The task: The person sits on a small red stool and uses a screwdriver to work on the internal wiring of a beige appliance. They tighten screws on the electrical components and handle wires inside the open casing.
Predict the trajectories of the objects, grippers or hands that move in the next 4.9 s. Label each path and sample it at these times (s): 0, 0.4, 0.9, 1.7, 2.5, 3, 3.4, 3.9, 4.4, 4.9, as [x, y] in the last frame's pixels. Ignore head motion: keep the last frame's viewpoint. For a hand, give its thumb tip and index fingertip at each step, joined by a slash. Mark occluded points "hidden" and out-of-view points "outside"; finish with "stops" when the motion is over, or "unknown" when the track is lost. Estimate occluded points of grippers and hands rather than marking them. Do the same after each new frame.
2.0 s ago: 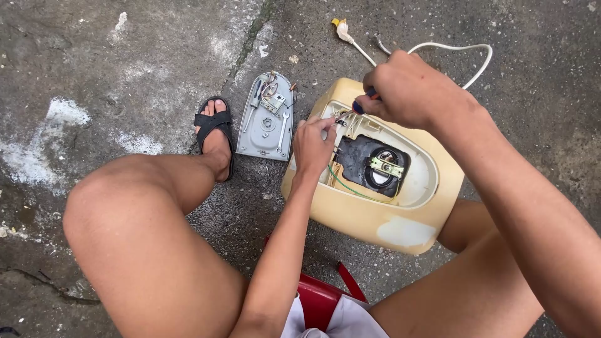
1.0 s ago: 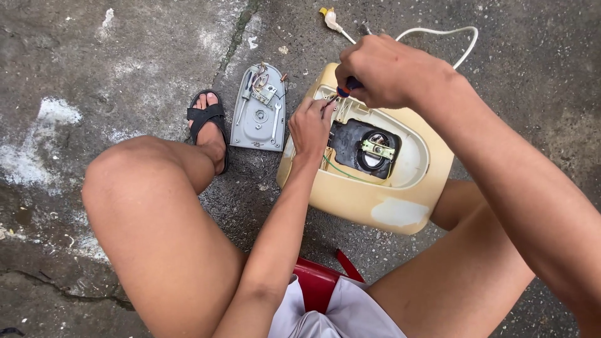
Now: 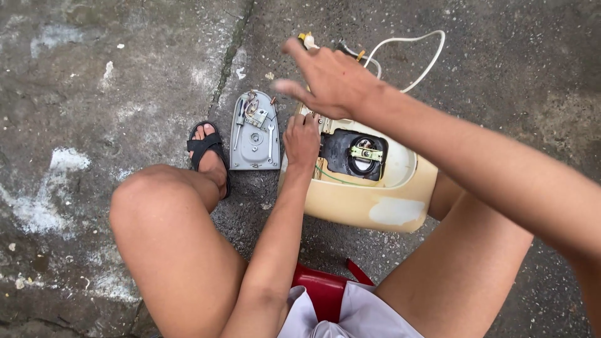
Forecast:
orange and blue screwdriver: [316, 104] [314, 104] [322, 97] [329, 89] [320, 100] [319, 96] [324, 97] [322, 100] [319, 91] [321, 90]
right hand: [272, 86]/[288, 54] [308, 76]/[322, 75] [317, 95]/[328, 82] [322, 112]/[298, 35] [311, 93]/[315, 72] [323, 102]/[306, 80] [292, 62]/[316, 43] [309, 75]/[324, 55] [316, 103]/[314, 82] [303, 126]/[305, 65]

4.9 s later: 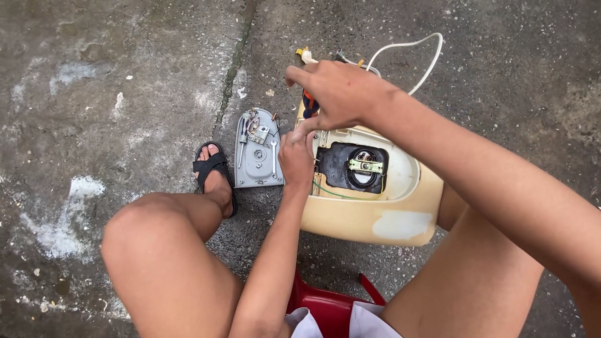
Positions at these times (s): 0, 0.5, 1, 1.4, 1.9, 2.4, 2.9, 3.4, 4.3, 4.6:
orange and blue screwdriver: [310, 107] [315, 113] [311, 124] [311, 124] [312, 120] [318, 105] [310, 113] [308, 110] [308, 113] [314, 117]
right hand: [294, 144]/[292, 83] [315, 122]/[301, 98] [274, 103]/[306, 80] [307, 119]/[294, 88] [279, 104]/[304, 73] [295, 127]/[286, 72] [295, 93]/[303, 76] [311, 115]/[293, 93] [309, 119]/[299, 96] [285, 110]/[316, 77]

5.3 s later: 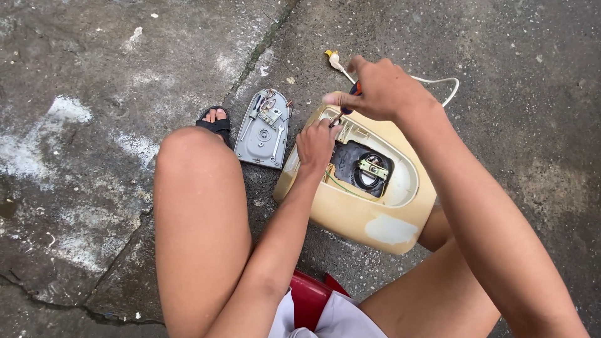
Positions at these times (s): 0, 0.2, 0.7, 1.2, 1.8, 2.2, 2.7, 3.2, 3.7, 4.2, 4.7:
orange and blue screwdriver: [348, 105] [345, 107] [349, 104] [355, 104] [351, 107] [358, 99] [359, 95] [362, 96] [367, 94] [364, 90] [370, 91]
right hand: [323, 101]/[353, 74] [341, 82]/[355, 80] [336, 74]/[358, 61] [349, 65]/[370, 49] [350, 95]/[356, 54] [331, 95]/[362, 72] [357, 99]/[365, 66] [345, 81]/[373, 86] [351, 93]/[363, 73] [354, 81]/[361, 72] [359, 72]/[365, 61]

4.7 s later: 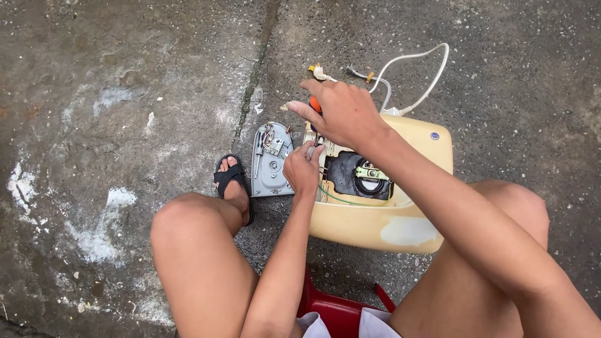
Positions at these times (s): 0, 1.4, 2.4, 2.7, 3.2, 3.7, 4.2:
orange and blue screwdriver: [316, 113] [314, 120] [313, 118] [319, 115] [321, 117] [326, 124] [323, 131]
right hand: [293, 103]/[303, 87] [295, 125]/[301, 103] [300, 118]/[299, 98] [303, 108]/[317, 88] [315, 125]/[314, 77] [316, 121]/[320, 89] [317, 124]/[323, 97]

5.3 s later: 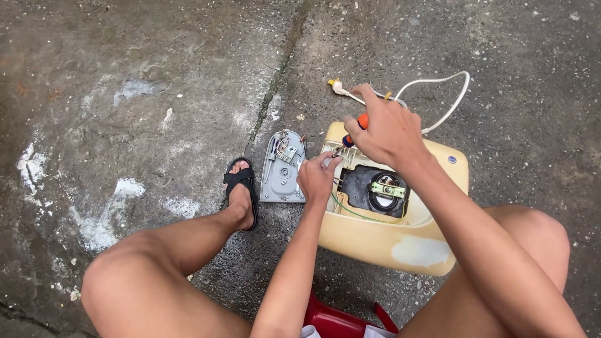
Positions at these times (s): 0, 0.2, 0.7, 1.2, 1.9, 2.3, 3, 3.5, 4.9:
right hand: [352, 121]/[354, 95] [344, 121]/[350, 102] [349, 133]/[355, 116] [331, 130]/[347, 108] [327, 121]/[345, 108] [331, 134]/[334, 98] [344, 124]/[347, 103] [343, 125]/[350, 101] [334, 114]/[352, 106]

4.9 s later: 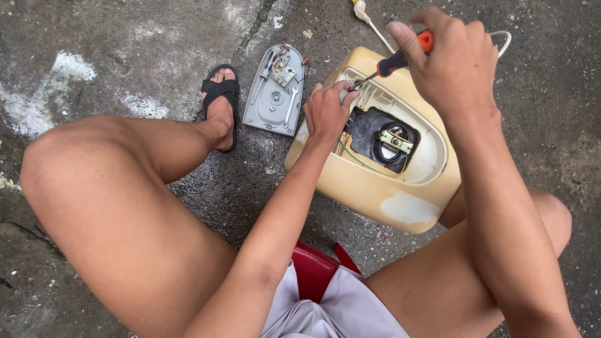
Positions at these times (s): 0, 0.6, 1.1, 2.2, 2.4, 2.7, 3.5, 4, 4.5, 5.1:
orange and blue screwdriver: [390, 65] [389, 67] [389, 67] [391, 65] [389, 63] [388, 65] [391, 62] [394, 63] [390, 65] [404, 60]
right hand: [393, 26]/[413, 23] [399, 49]/outside [396, 41]/[413, 6] [392, 23]/[426, 9] [404, 44]/[419, 37] [383, 29]/[426, 18] [399, 57]/[415, 13] [408, 60]/[416, 13] [406, 62]/[411, 18] [418, 55]/[431, 17]

